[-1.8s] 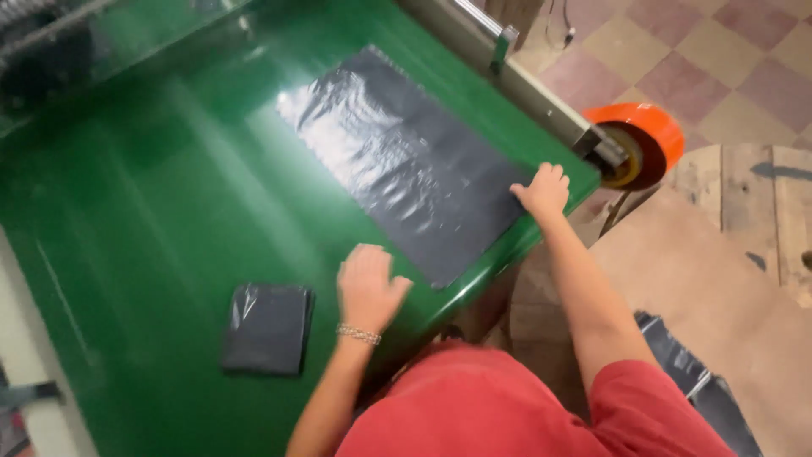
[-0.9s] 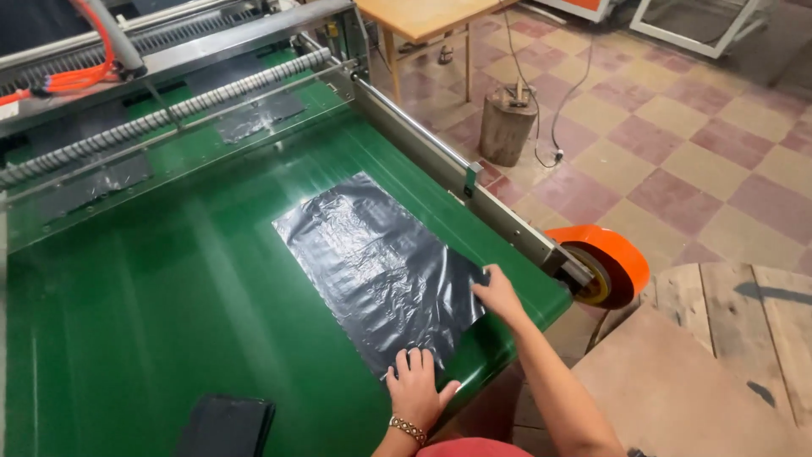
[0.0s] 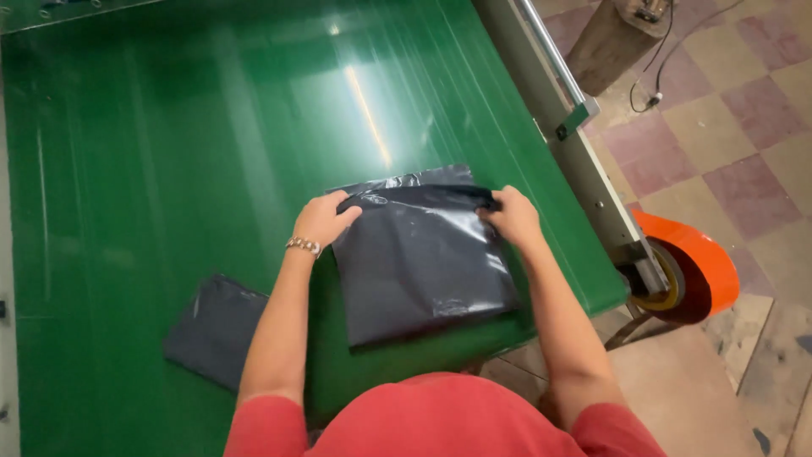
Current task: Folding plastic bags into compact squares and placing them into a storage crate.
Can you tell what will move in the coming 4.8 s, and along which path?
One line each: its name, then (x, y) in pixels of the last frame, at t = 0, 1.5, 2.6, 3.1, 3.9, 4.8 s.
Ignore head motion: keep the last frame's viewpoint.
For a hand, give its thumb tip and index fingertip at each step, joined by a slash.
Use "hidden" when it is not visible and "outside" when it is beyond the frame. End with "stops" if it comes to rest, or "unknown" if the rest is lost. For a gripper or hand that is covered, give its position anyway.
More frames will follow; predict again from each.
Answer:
black plastic bag: (422, 258) (415, 286) (453, 285) (468, 290) (246, 313) outside
folded black plastic bag: (216, 330) (216, 330) (216, 330) (216, 330) (224, 330) outside
left hand: (361, 211)/(350, 208) (323, 273)/(329, 263) (426, 250)/(425, 274) (439, 278)/(428, 268) (213, 310)/(184, 299) outside
right hand: (477, 214)/(489, 210) (476, 306)/(469, 304) (466, 326)/(458, 328) (476, 315)/(478, 307) (246, 332)/(269, 301) outside

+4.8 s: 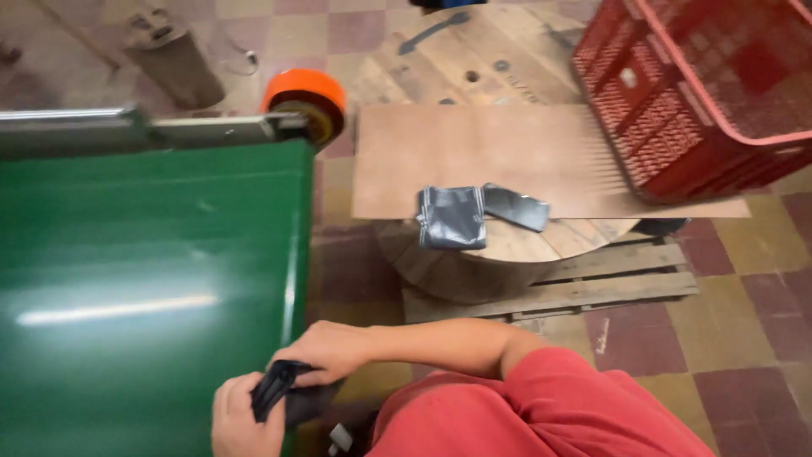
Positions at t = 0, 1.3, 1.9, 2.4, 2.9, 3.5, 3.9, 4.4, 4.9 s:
black plastic bag: (292, 391) (465, 244) (470, 248) (511, 201) (446, 69) (412, 127) (407, 144) hidden hidden
folded black plastic bag: (292, 394) (470, 242) (474, 246) (514, 201) (447, 74) (414, 128) (409, 145) hidden hidden
red plastic crate: (704, 95) (654, 71) (512, 91) (494, 111) stops
black plastic bag: hidden hidden hidden (186, 249) (186, 249) (186, 249) (186, 249) (124, 276) (97, 274)
left hand: (275, 382)/(262, 374) (458, 246)/(459, 237) (464, 248)/(466, 239) (504, 201)/(506, 189) (415, 263)/(407, 261) (403, 328)/(393, 326) (339, 304)/(324, 301) (286, 324)/(251, 311) (279, 301)/(239, 304)
right hand: (293, 384)/(272, 372) (721, 144)/(720, 139) (655, 106)/(656, 90) (602, 153)/(558, 83) (465, 62)/(465, 52) (435, 133)/(436, 136) (402, 85)/(393, 79) (249, 216)/(255, 184) (228, 198)/(229, 188)

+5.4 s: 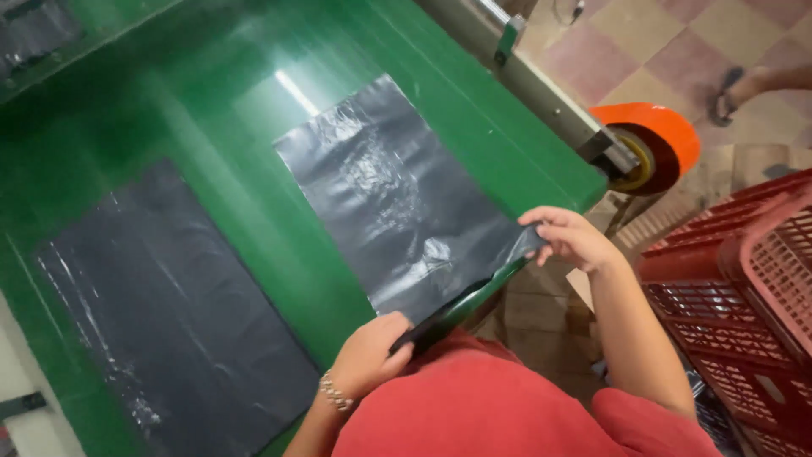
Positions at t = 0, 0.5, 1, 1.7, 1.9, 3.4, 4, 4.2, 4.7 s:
black plastic bag: (400, 203) (388, 208) (381, 197) (375, 214) (380, 216) (431, 217) stops
black plastic bag: (175, 317) (175, 317) (175, 317) (175, 317) (175, 317) (175, 317) (175, 317) (208, 324) (189, 308)
left hand: (408, 344)/(406, 339) (304, 202)/(300, 201) (299, 185)/(287, 186) (283, 215)/(329, 201) (288, 234)/(321, 219) (402, 210)/(384, 217) (328, 413)/(279, 396) (316, 397)/(288, 386) (287, 420)/(250, 400)
right hand: (534, 232)/(519, 222) (425, 146)/(431, 135) (397, 124)/(399, 108) (415, 177)/(411, 171) (447, 204)/(443, 204) (454, 229)/(456, 228) (321, 357)/(305, 342) (310, 364)/(289, 344) (270, 367)/(266, 375)

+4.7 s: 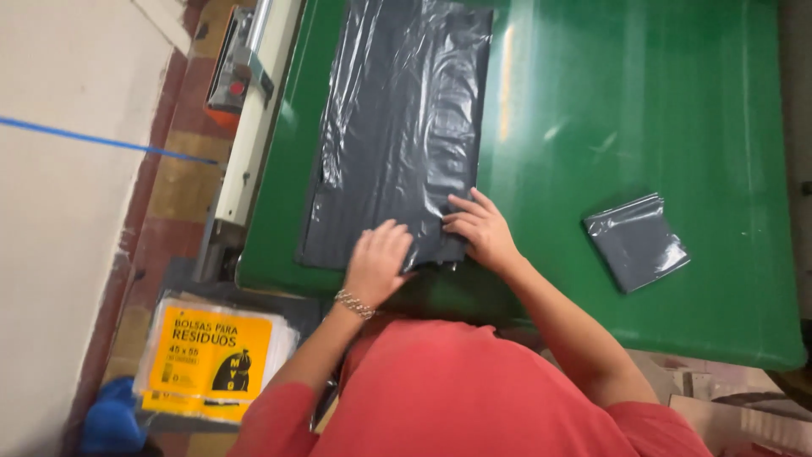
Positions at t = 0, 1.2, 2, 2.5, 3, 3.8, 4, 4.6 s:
black plastic bag: (400, 133) (415, 165) (409, 162) (407, 183) (411, 179) (442, 202) (442, 199) (603, 225)
left hand: (408, 275)/(409, 236) (352, 100)/(346, 97) (396, 117)/(394, 116) (318, 149)/(341, 148) (370, 219)/(367, 205) (428, 184)/(412, 186) (439, 179)/(424, 167) (619, 200)/(607, 191)
right hand: (452, 229)/(445, 231) (468, 109)/(475, 104) (449, 86)/(456, 70) (479, 193)/(472, 187) (481, 203)/(474, 197) (458, 226)/(454, 224) (461, 217)/(456, 219) (631, 254)/(674, 245)

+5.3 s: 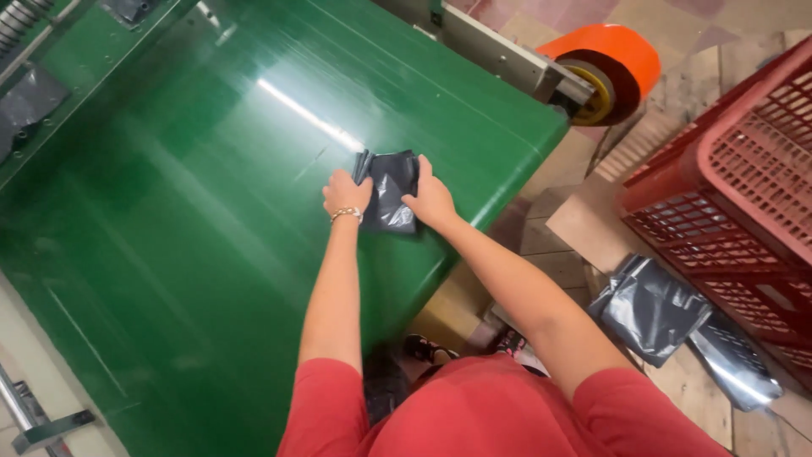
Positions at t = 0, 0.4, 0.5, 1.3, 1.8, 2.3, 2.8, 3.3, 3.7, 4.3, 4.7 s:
black plastic bag: (388, 193) (456, 217) (520, 242) (653, 202) (675, 196) hidden hidden hidden hidden hidden hidden
black plastic bag: (388, 190) (478, 218) (562, 244) (678, 194) (692, 190) hidden hidden hidden hidden hidden hidden
left hand: (372, 178)/(351, 180) (461, 216)/(462, 200) (536, 228)/(531, 216) (453, 315)/(446, 310) (502, 308)/(497, 298) (417, 355)/(420, 354) (327, 442)/(324, 455) outside (292, 411)/(273, 412) (322, 396)/(264, 383) (335, 394)/(295, 385)
right hand: (403, 199)/(422, 156) (484, 224)/(477, 166) (571, 230)/(555, 199) (708, 187)/(703, 186) (706, 205)/(711, 208) outside (384, 309)/(380, 302) (314, 351)/(309, 346) (300, 311)/(294, 300) (299, 332)/(303, 316) (316, 348)/(323, 339)

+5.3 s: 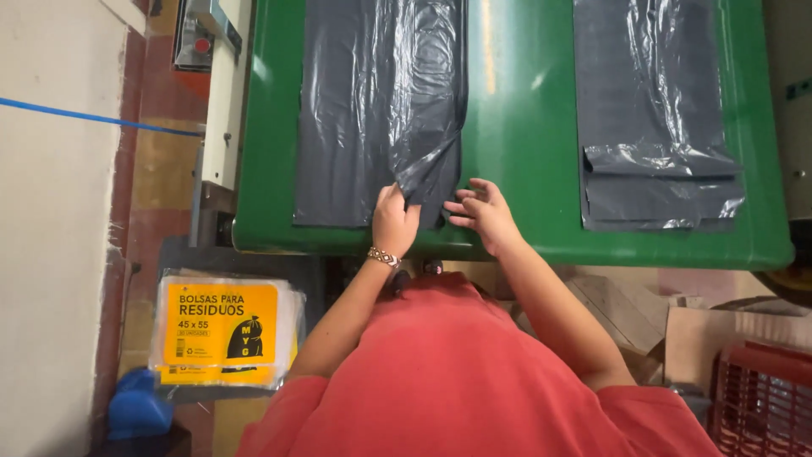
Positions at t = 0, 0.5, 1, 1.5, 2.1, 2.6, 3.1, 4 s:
black plastic bag: (381, 114) (369, 112) (377, 77) (444, 42) (422, 43) (428, 25) (429, 8) (443, 92)
left hand: (415, 203)/(412, 186) (448, 230)/(433, 203) (429, 212)/(424, 194) (327, 243)/(334, 231) (342, 15)/(334, 13) (331, 1)/outside (308, 71)/(347, 76) (399, 147)/(377, 102)
right hand: (464, 204)/(472, 181) (453, 208)/(459, 211) (448, 188)/(439, 182) (485, 237)/(479, 225) (472, 42)/(475, 38) (453, 38)/(465, 18) (468, 133)/(460, 121) (421, 139)/(442, 97)

